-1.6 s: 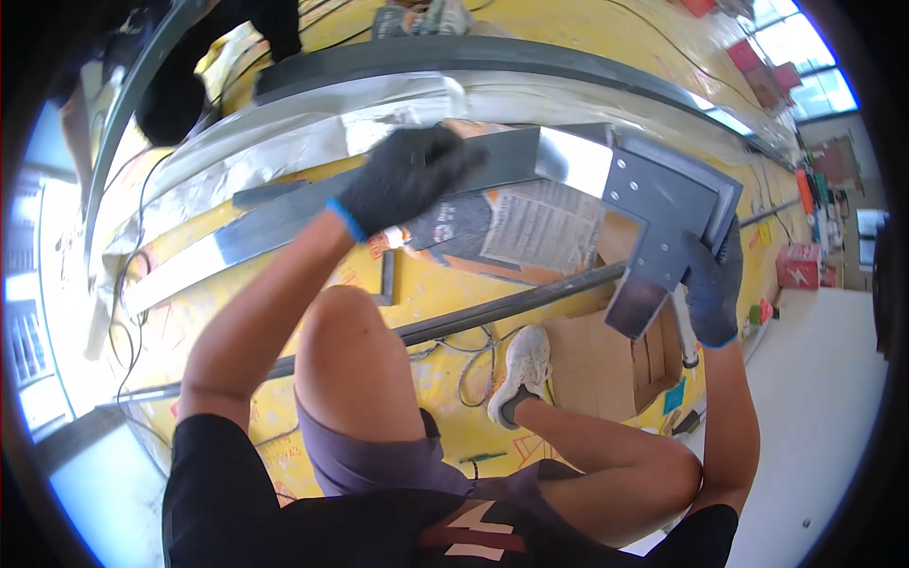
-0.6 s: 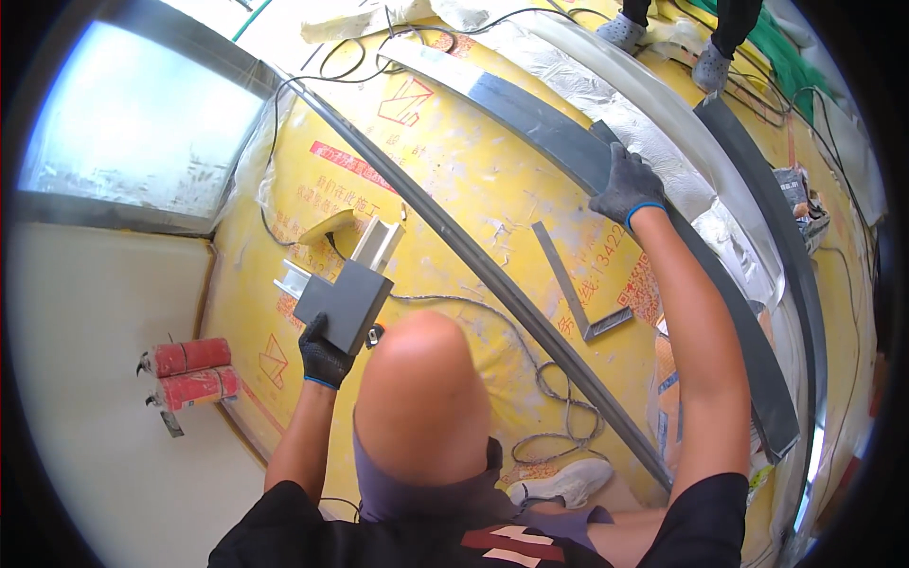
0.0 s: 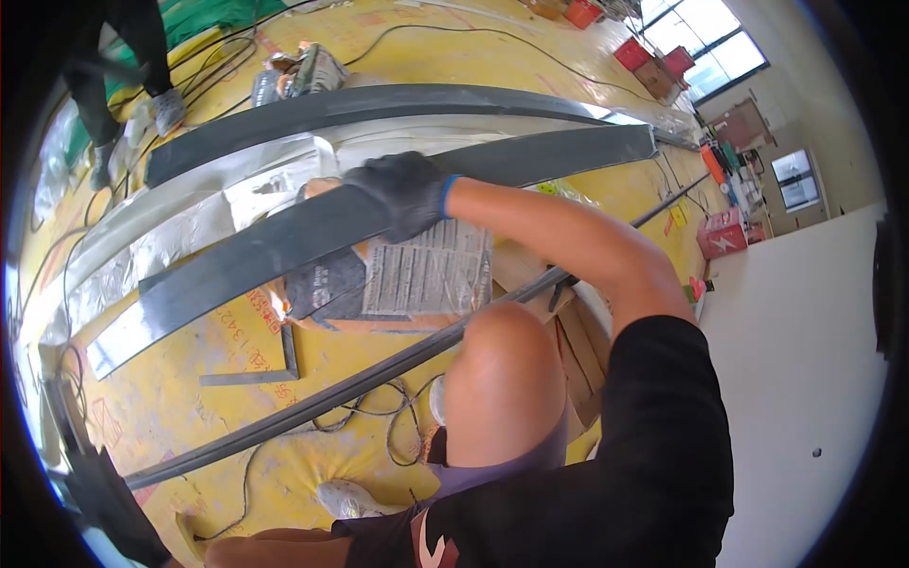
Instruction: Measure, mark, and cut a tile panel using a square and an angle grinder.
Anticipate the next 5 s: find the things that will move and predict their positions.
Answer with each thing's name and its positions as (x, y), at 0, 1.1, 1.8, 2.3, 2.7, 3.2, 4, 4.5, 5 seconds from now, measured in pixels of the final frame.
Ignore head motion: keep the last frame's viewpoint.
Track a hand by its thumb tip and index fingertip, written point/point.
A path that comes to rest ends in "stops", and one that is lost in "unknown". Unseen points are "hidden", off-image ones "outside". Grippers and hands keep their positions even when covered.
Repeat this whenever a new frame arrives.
dark grey L-shaped corner connector: (68, 419) (166, 381) (123, 394) (131, 380) (141, 363) (150, 351) (141, 338) (140, 339) (134, 341)
long dark grey metal profile: (355, 212) (460, 248) (391, 239) (403, 229) (409, 238) (414, 235) (407, 233) stops
left hand: (99, 513)/(73, 470) (110, 374)/(124, 363) (84, 398)/(93, 381) (95, 371)/(111, 358) (105, 354)/(120, 345) (116, 341)/(129, 333) (107, 321)/(121, 312) (106, 322)/(120, 313) (98, 325)/(111, 311)
right hand: (387, 239)/(352, 187) (555, 185)/(553, 178) (356, 247)/(331, 202) (311, 313)/(276, 248) (313, 316)/(288, 244) (317, 316)/(286, 247) (312, 308)/(279, 241) stops

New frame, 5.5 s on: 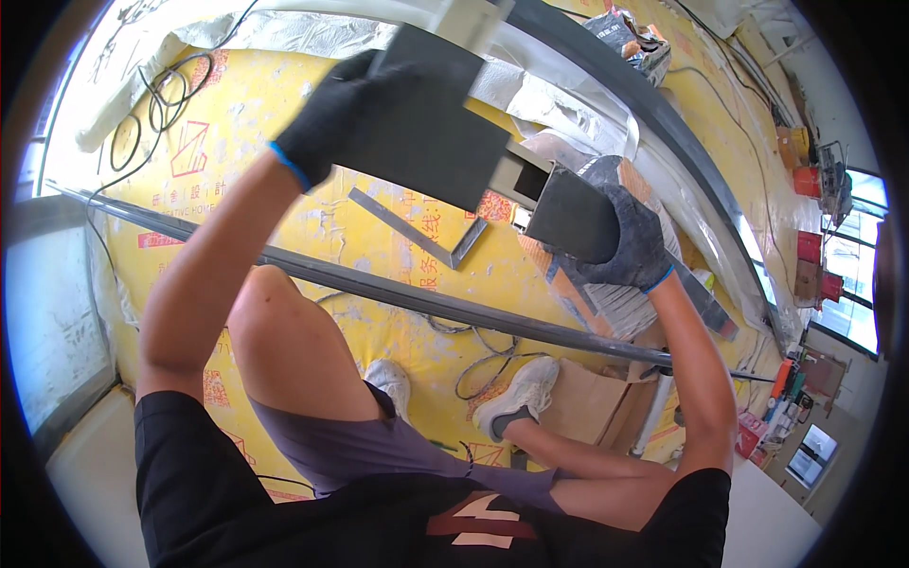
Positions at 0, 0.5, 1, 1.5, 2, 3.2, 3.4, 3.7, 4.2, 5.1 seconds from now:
dark grey L-shaped corner connector: (423, 125) (469, 149) (453, 144) (461, 146) (447, 146) (462, 149) (463, 151) (464, 151) (452, 156) (464, 155)
long dark grey metal profile: (632, 246) (642, 254) (636, 255) (638, 251) (638, 253) (647, 258) stops
left hand: (410, 68)/(418, 71) (458, 96)/(465, 95) (425, 83)/(436, 81) (447, 93)/(453, 92) (412, 88)/(426, 82) (441, 118)/(446, 100) (444, 118)/(447, 100) (446, 121)/(448, 101) (436, 150)/(438, 104) (454, 144)/(448, 102)
right hand: (580, 252)/(600, 192) (582, 255)/(602, 189) (548, 240)/(590, 179) (514, 226)/(576, 171) (554, 245)/(594, 184) (557, 159)/(555, 172) (558, 158)/(554, 168) (559, 183)/(553, 168) (559, 223)/(576, 186) (562, 193)/(570, 187)

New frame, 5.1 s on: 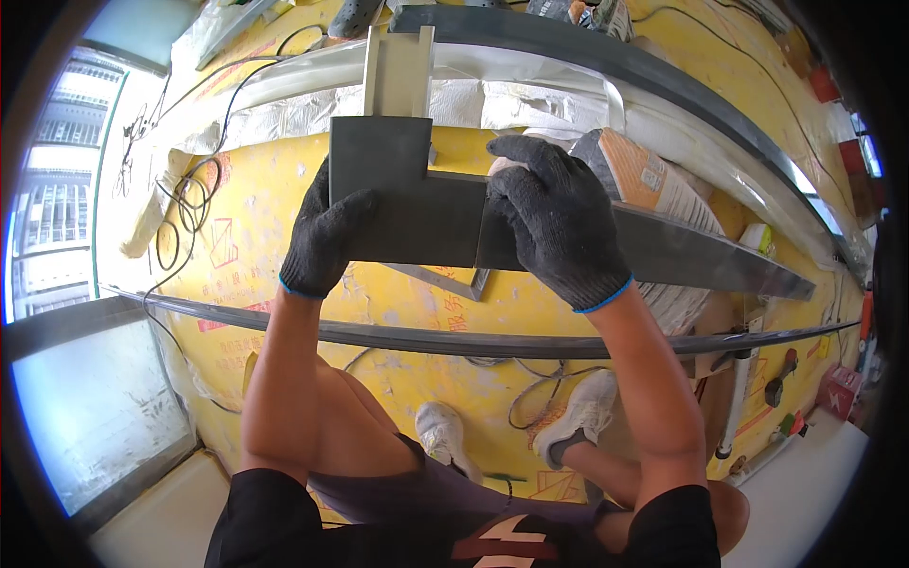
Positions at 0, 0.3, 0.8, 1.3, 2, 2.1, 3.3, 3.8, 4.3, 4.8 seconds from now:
dark grey L-shaped corner connector: (395, 199) (401, 198) (399, 200) (397, 200) (399, 201) (398, 200) (395, 197) (359, 183) (345, 195) (217, 280)
long dark grey metal profile: (639, 246) (638, 243) (638, 245) (641, 245) (646, 244) (647, 244) (639, 241) (640, 240) (645, 242) (661, 250)
left hand: (368, 196)/(370, 154) (366, 193)/(373, 156) (364, 192)/(369, 155) (365, 195)/(371, 153) (366, 192)/(375, 157) (367, 192)/(376, 158) (356, 197)/(365, 159) (323, 172)/(342, 147) (289, 192)/(312, 169) (157, 268)/(174, 229)
right hand: (505, 201)/(507, 191) (511, 201)/(516, 191) (514, 177)/(513, 167) (504, 166)/(494, 173) (510, 180)/(508, 180) (512, 177)/(510, 179) (524, 261)/(535, 178) (524, 256)/(532, 173) (533, 265)/(537, 179) (513, 275)/(526, 183)

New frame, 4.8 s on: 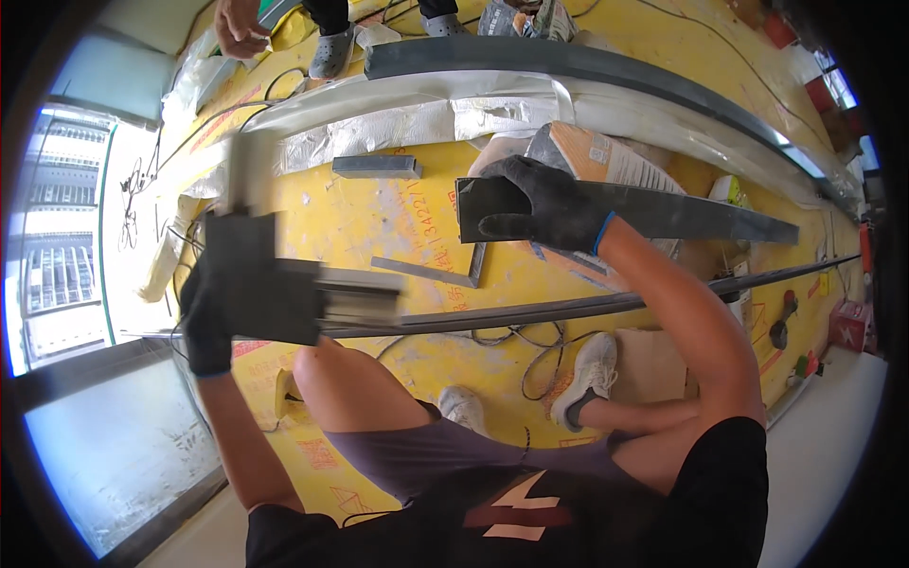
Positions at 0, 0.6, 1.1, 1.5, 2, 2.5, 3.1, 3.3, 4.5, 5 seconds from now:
dark grey L-shaped corner connector: (259, 287) (647, 264) (707, 223) (697, 191) (621, 151) (734, 201) (760, 215) (755, 222) (703, 228) (686, 250)
long dark grey metal profile: (618, 212) (617, 210) (608, 200) (583, 194) stops
long grey metal profile: (260, 83) (260, 83) (260, 83) (260, 83) (260, 83) (260, 83) outside outside (398, 128) (397, 129)
left hand: (207, 280)/(217, 250) (590, 225)/(592, 173) (537, 213)/(549, 171) (617, 291)/(623, 239) (547, 220)/(553, 165) outside outside outside (415, 134)/(428, 127) (417, 135)/(432, 126)
right hand: (489, 245)/(489, 177) (664, 282)/(660, 257) (717, 233)/(710, 218) (692, 226)/(692, 199) (769, 201)/(741, 185) (767, 204)/(755, 185) (795, 232)/(778, 207) (789, 240)/(775, 211) (722, 275)/(726, 241) (687, 300)/(688, 273)

